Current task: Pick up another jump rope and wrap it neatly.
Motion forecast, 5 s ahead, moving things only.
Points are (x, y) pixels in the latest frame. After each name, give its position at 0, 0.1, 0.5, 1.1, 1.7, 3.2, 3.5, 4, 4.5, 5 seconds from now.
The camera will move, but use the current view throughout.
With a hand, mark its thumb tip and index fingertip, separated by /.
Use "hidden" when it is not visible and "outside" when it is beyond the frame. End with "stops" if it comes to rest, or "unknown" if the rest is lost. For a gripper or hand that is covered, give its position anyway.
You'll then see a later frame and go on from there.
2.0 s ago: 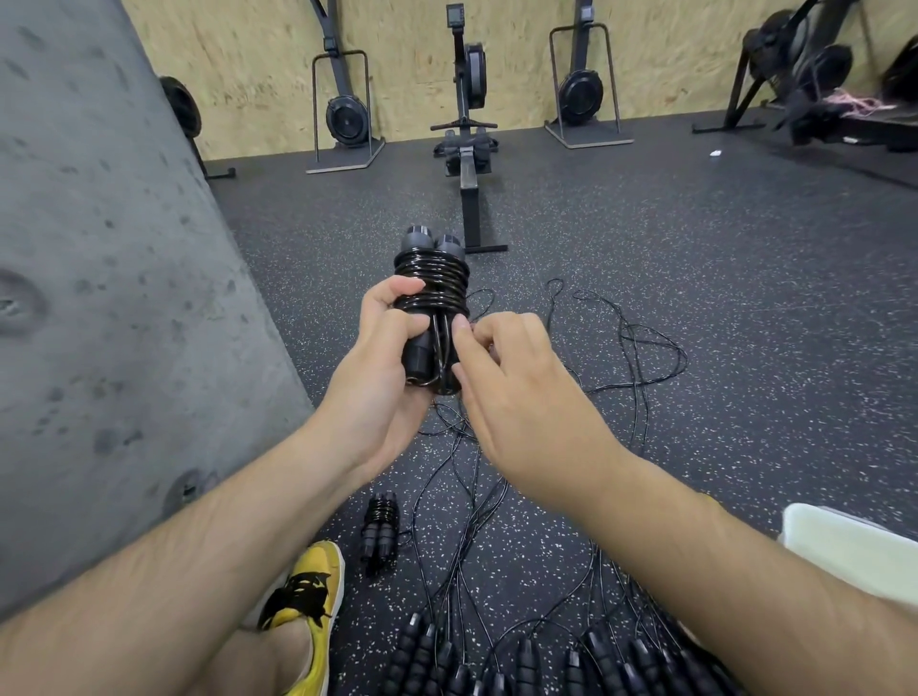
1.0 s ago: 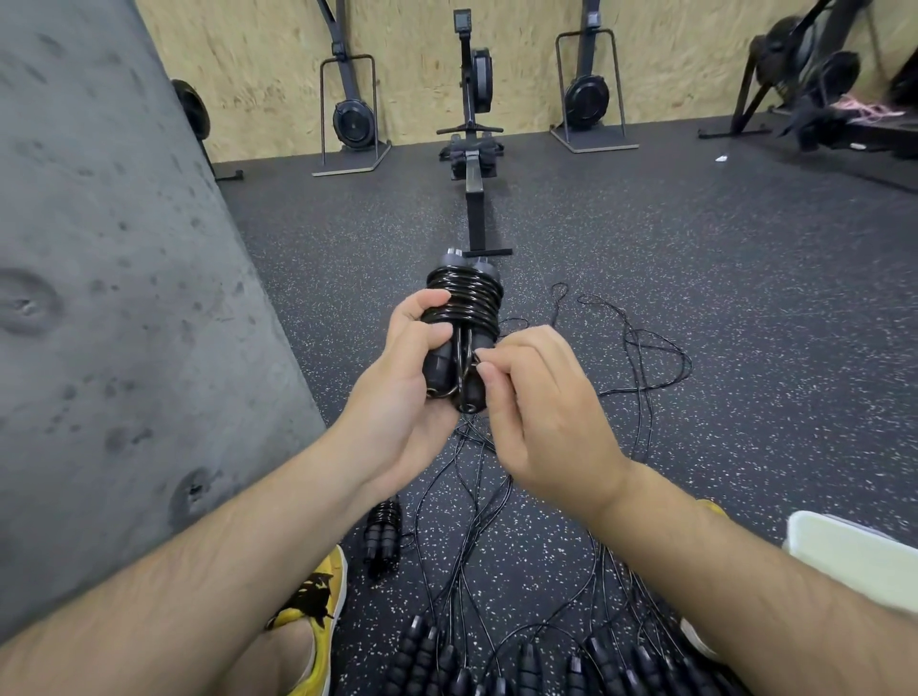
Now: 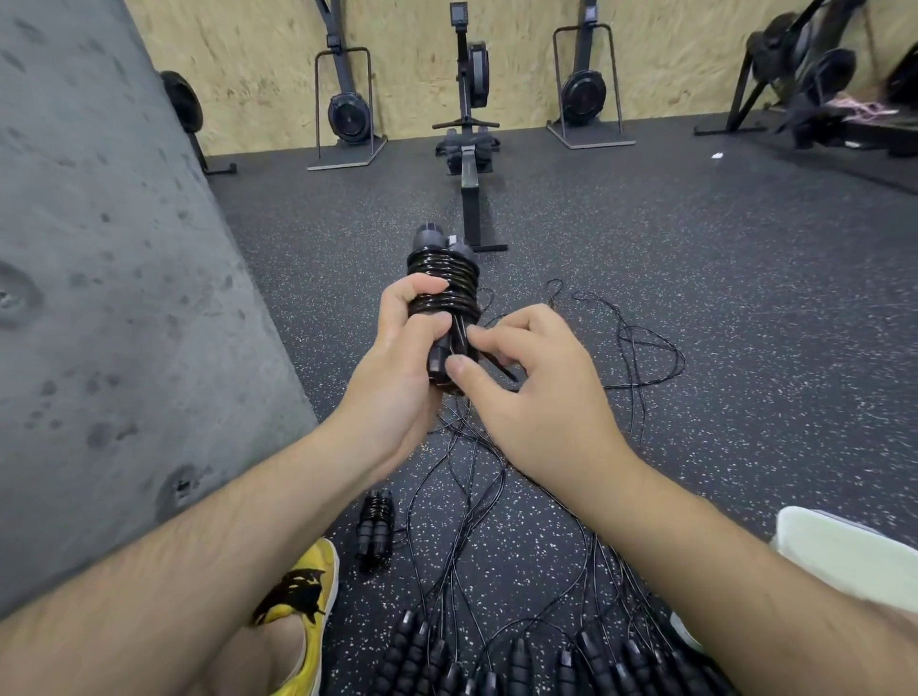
black jump rope with foam handles: (445, 306) (449, 307) (461, 308) (466, 312) (468, 305) (482, 347) (482, 373) (466, 338) (449, 336) (396, 386)
left hand: (447, 319)/(454, 285) (454, 327)/(458, 293) (472, 338)/(478, 304) (467, 339)/(474, 304) (468, 327)/(477, 294) (484, 350)/(501, 330) (485, 359)/(506, 331) (484, 361)/(454, 300) (451, 378)/(431, 318) (397, 412)/(392, 367)
right hand: (452, 357)/(462, 344) (463, 364)/(466, 359) (463, 364)/(479, 359) (461, 374)/(482, 363) (482, 348)/(495, 331) (490, 375)/(502, 373) (486, 342)/(484, 340) (506, 343)/(490, 339) (451, 371)/(478, 335) (410, 405)/(405, 362)

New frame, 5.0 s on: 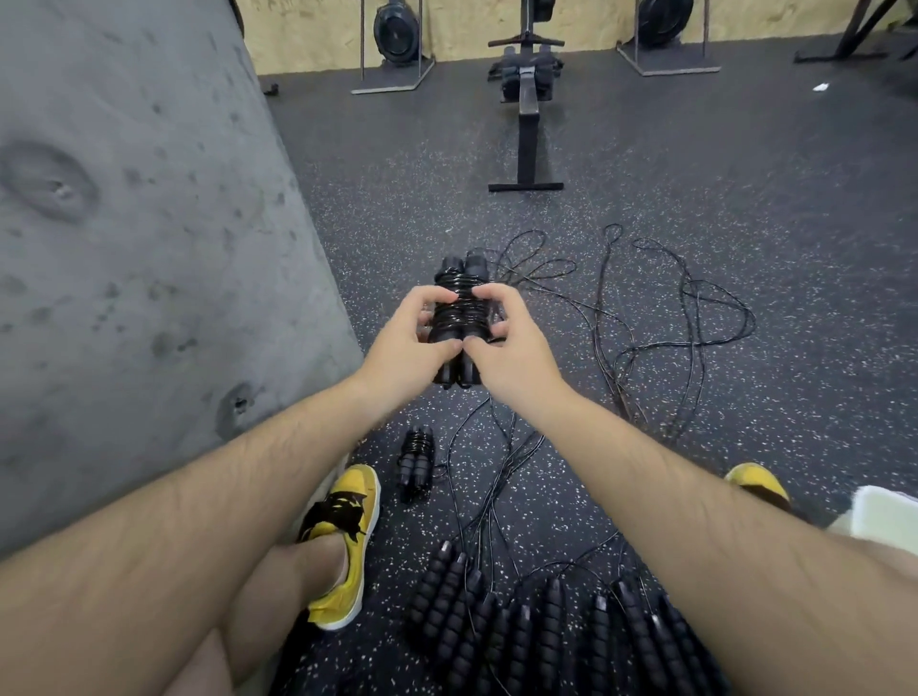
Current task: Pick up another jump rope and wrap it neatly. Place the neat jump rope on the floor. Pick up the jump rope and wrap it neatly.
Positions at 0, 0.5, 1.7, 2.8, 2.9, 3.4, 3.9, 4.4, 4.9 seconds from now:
black jump rope with foam handles: (460, 319) (459, 433) (429, 452) stops
black jump rope with foam handles: (466, 627) (466, 627) (466, 627) (502, 548) (503, 541) (513, 524) (525, 526) (517, 527) (521, 513)
left hand: (460, 346)/(460, 296) (450, 446)/(454, 419) (437, 486)/(437, 480) (490, 512)/(484, 517) (505, 511)/(500, 515) (517, 452)/(524, 465) (526, 487)/(535, 493) (508, 459)/(515, 481) (527, 499)/(531, 500)
right hand: (475, 340)/(472, 293) (460, 451)/(466, 414) (472, 477)/(475, 468) (512, 511)/(509, 519) (507, 488)/(506, 505) (512, 498)/(518, 516) (533, 464)/(529, 483) (515, 497)/(514, 505) (544, 452)/(552, 454)

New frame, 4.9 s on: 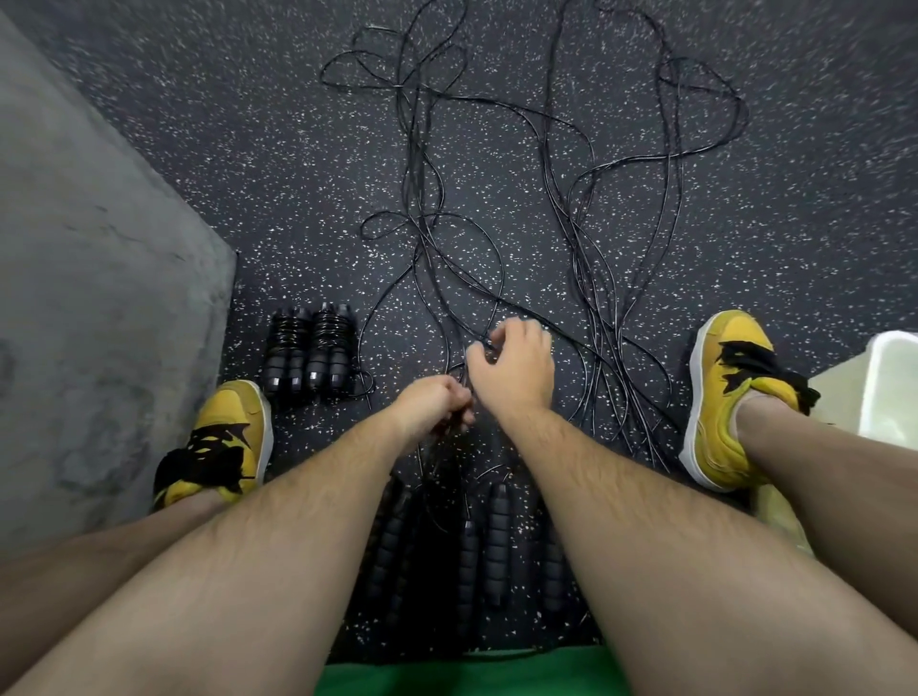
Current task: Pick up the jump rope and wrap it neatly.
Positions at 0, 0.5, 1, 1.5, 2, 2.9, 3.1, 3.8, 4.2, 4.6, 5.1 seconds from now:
black jump rope with foam handles: (448, 445) (430, 439) (452, 386) (464, 378) hidden hidden hidden hidden hidden hidden hidden
left hand: (461, 402)/(465, 406) (409, 347)/(429, 357) (449, 372)/(469, 381) (424, 144)/(453, 180) (587, 45)/(596, 112) outside/(554, 53) outside/(527, 25) (457, 83)/(489, 133) unknown
right hand: (478, 342)/(490, 342) (433, 403)/(430, 406) (441, 273)/(425, 295) (438, 289)/(428, 315) unknown

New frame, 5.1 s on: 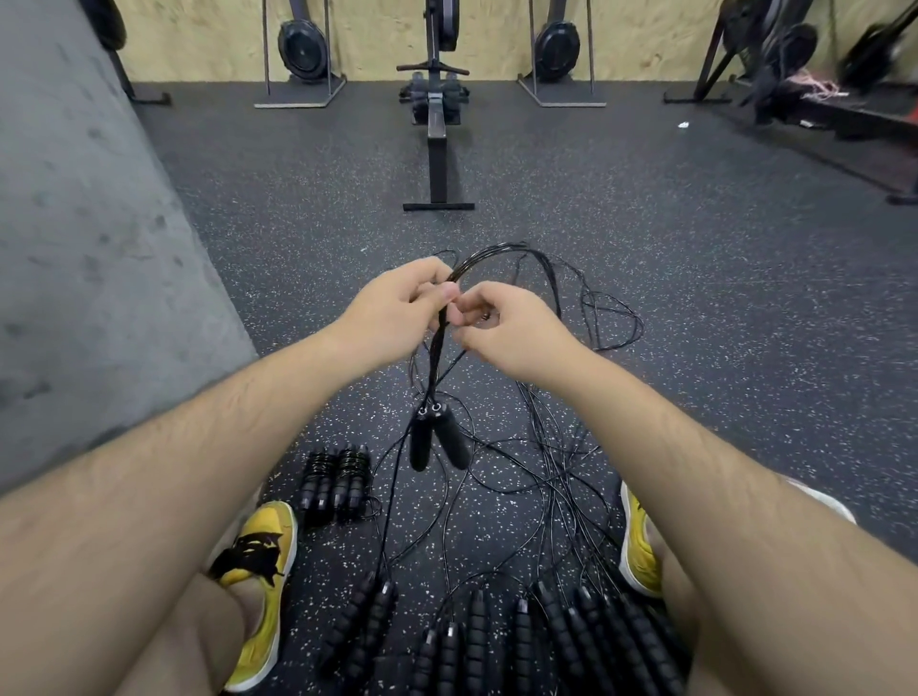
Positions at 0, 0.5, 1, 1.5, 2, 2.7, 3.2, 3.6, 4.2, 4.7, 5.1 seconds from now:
black jump rope with foam handles: (436, 402) (449, 410) (456, 403) (475, 372) (462, 408) (431, 392) (443, 386) (459, 380) (496, 396) (471, 326) (460, 318)
left hand: (447, 289)/(447, 304) (453, 291)/(453, 292) (442, 326)/(434, 332) (387, 340)/(384, 345) (479, 342)/(493, 348) (447, 293)/(451, 310) (453, 291)/(453, 309) (432, 260)/(436, 283) (438, 387)/(481, 313) (439, 354)/(431, 302) (435, 352)/(437, 301)
right hand: (453, 328)/(455, 319) (452, 313)/(456, 328) (468, 288)/(468, 300) (508, 265)/(503, 278) (479, 269)/(484, 291) (442, 335)/(450, 339) (438, 317)/(455, 316) (411, 370)/(441, 341) (438, 398)/(449, 358) (471, 363)/(469, 293) (468, 347)/(481, 294)

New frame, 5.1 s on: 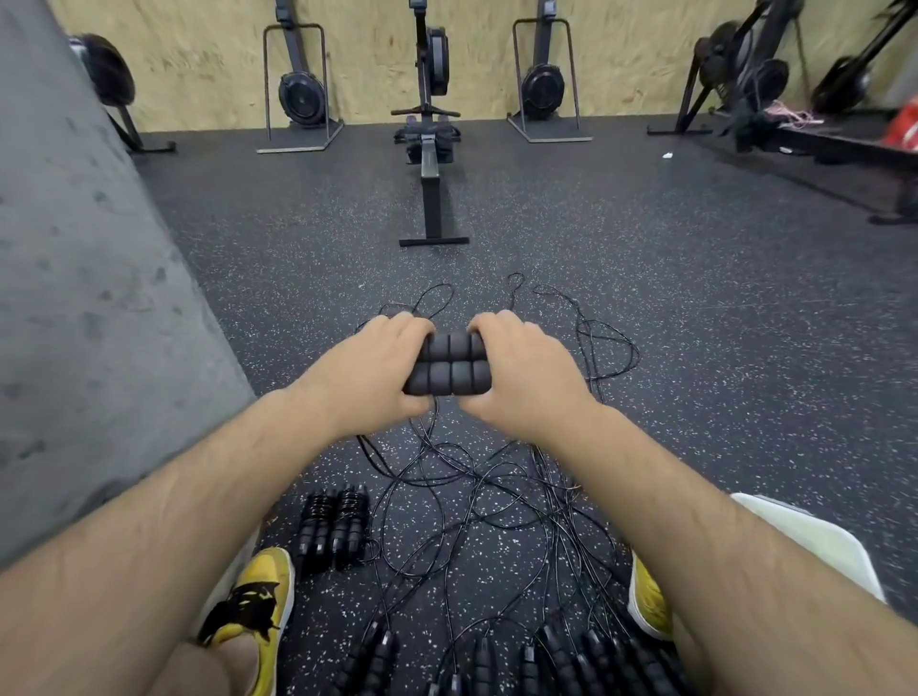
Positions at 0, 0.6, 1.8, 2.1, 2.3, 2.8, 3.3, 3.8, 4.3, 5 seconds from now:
black jump rope with foam handles: (450, 363) (438, 329) (398, 347) (408, 351) (410, 355) (402, 357) (433, 345) (372, 337) (430, 406) (389, 331)
left hand: (427, 397)/(428, 347) (448, 372)/(454, 276) (396, 379)/(419, 306) (402, 385)/(422, 312) (409, 390)/(426, 319) (406, 389)/(388, 327) (437, 385)/(424, 323) (385, 371)/(360, 318) (430, 438)/(435, 367) (403, 362)/(377, 310)
right hand: (459, 392)/(471, 339) (440, 362)/(515, 273) (427, 354)/(461, 372) (431, 359)/(461, 366) (432, 359)/(455, 353) (463, 335)/(465, 339) (472, 373)/(451, 381) (424, 380)/(453, 399) (476, 334)/(480, 351) (422, 377)/(418, 412)

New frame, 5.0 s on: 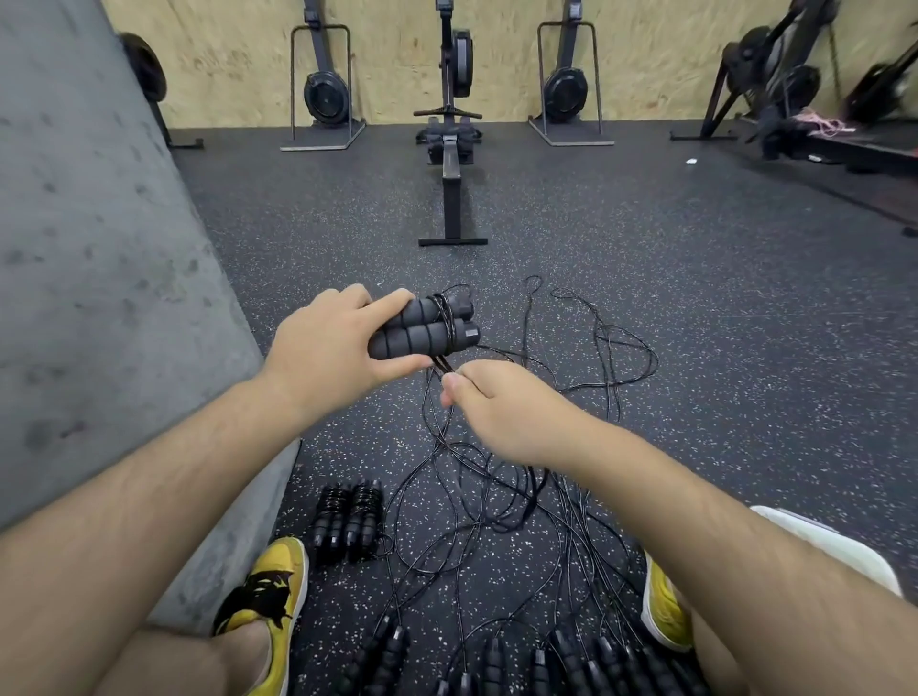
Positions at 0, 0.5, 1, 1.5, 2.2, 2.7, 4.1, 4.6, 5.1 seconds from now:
black jump rope with foam handles: (419, 327) (426, 373) (476, 376) (433, 319) (456, 406) (460, 331) (469, 348) (405, 319) (448, 404)
left hand: (431, 358)/(406, 307) (434, 406)/(420, 350) (471, 423)/(480, 350) (435, 356)/(425, 287) (446, 437)/(467, 366) (449, 380)/(448, 290) (456, 407)/(459, 311) (402, 365)/(391, 280) (421, 441)/(457, 361)
right hand: (450, 373)/(444, 408) (480, 355)/(498, 371) (510, 368)/(491, 366) (445, 353)/(438, 393) (487, 340)/(497, 348) (456, 364)/(454, 389) (483, 388)/(485, 394) (433, 380)/(431, 415) (473, 344)/(473, 352)

